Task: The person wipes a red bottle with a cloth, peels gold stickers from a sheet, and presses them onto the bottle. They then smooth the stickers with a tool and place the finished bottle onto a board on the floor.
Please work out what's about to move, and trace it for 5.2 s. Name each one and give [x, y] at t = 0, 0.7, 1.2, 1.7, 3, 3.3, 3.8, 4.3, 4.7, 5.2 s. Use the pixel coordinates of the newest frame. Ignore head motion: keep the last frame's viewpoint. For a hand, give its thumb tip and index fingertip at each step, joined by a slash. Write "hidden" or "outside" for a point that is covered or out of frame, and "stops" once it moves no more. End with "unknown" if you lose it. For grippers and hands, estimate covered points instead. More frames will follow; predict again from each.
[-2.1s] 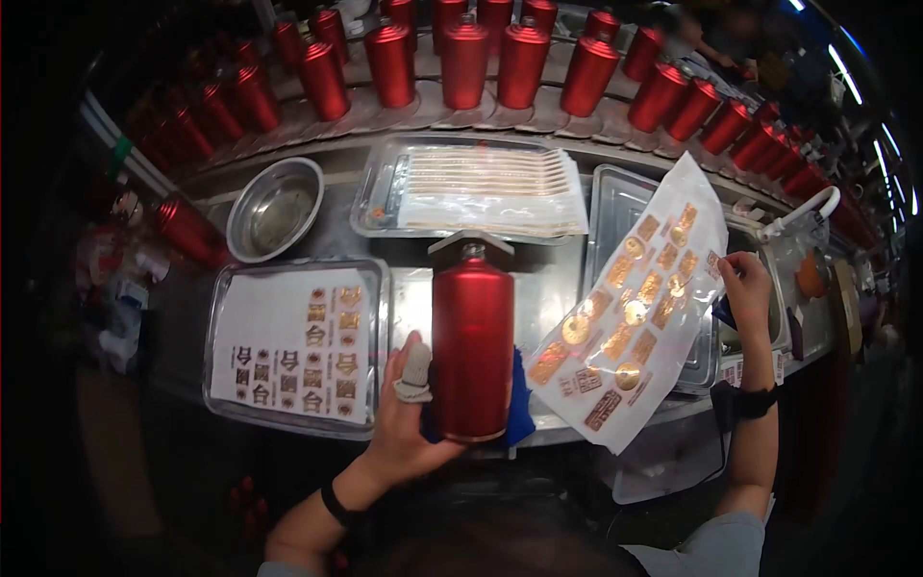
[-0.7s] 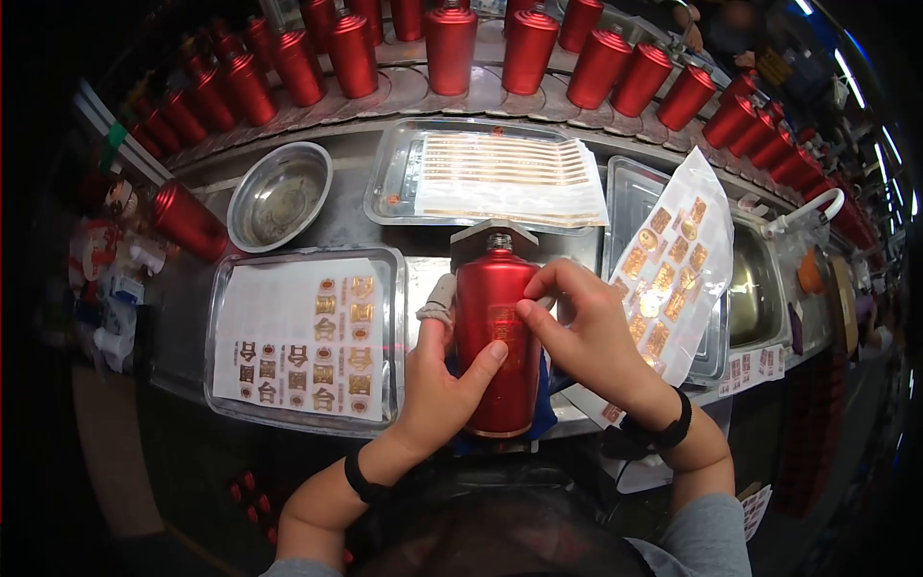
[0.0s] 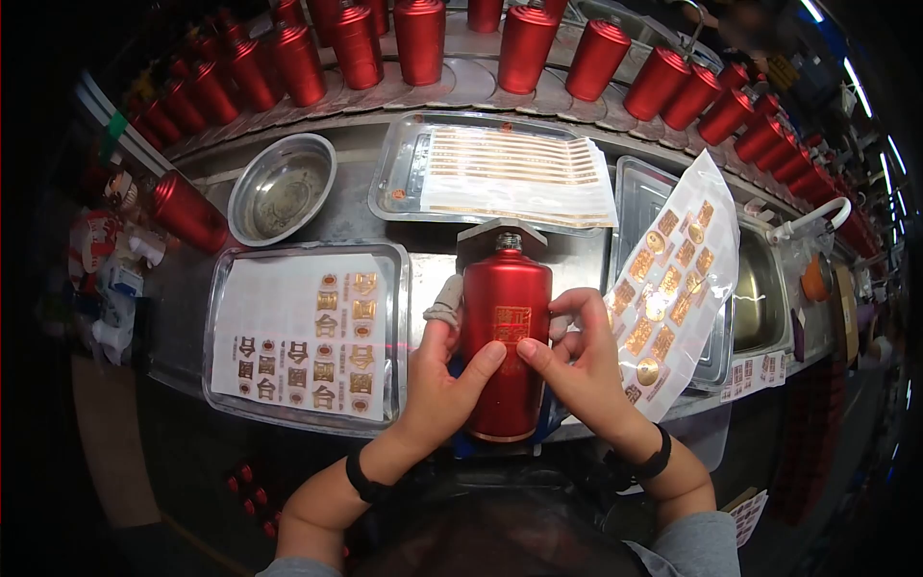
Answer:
left hand: [499, 347]/[461, 283] [495, 346]/[458, 283] [485, 342]/[462, 287] [469, 334]/[464, 284] [491, 348]/[459, 285] [492, 346]/[460, 284] [493, 343]/[462, 285] [495, 345]/[463, 284] [495, 348]/[462, 285] [491, 339]/[465, 282]
right hand: [523, 341]/[552, 309] [517, 347]/[548, 307] [527, 341]/[549, 305] [542, 336]/[547, 306] [516, 343]/[548, 306] [517, 341]/[549, 306] [520, 336]/[550, 305] [519, 340]/[550, 306] [518, 343]/[549, 308] [527, 309]/[552, 308]

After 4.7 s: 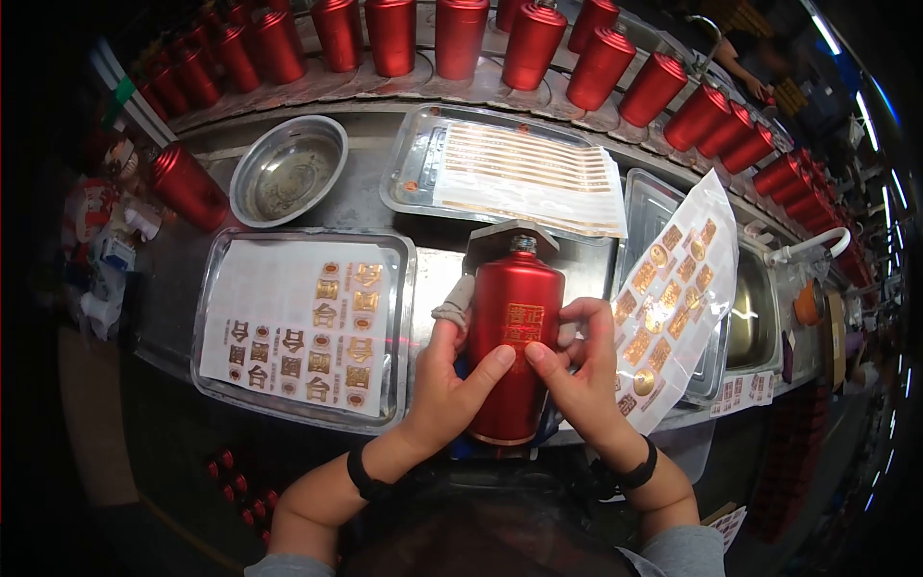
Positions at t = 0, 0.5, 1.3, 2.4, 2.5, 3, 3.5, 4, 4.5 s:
red bottle: [515, 346] [517, 348] [519, 349] [520, 350] [520, 350] [520, 352] [528, 352] [520, 366] [532, 354]
dark blue scraper tool: hidden hidden hidden [533, 427] [528, 390] [588, 312] [561, 447] [613, 299] [527, 411]
left hand: [508, 351]/[476, 285] [505, 342]/[479, 283] [509, 359]/[477, 295] [491, 365]/[472, 294] [489, 363]/[480, 294] [470, 362]/[470, 301] [530, 392]/[554, 354] [485, 364]/[498, 313] [474, 376]/[488, 328]
right hand: [529, 347]/[561, 314] [541, 314]/[565, 315] [537, 358]/[567, 333] [538, 448]/[534, 440] [535, 404]/[537, 377] [571, 310]/[583, 293] [560, 449]/[565, 439] [589, 304]/[603, 291] [519, 427]/[534, 403]

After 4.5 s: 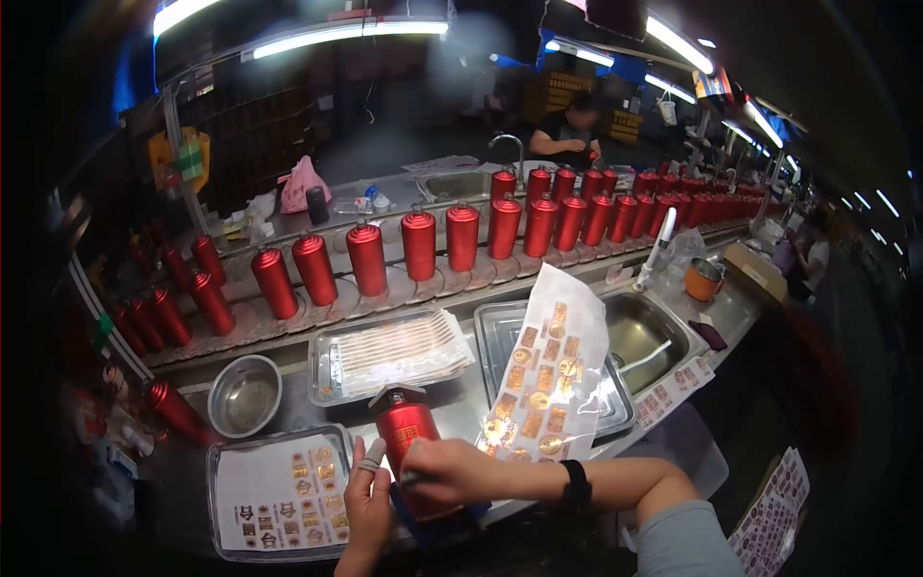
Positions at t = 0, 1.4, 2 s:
red bottle: [412, 450] outside outside
square gold sticker: [408, 437] outside hidden
left hand: [382, 472]/[380, 445] [246, 561]/[248, 553] outside
right hand: [416, 489]/[413, 470] outside/[352, 558] outside/[305, 557]

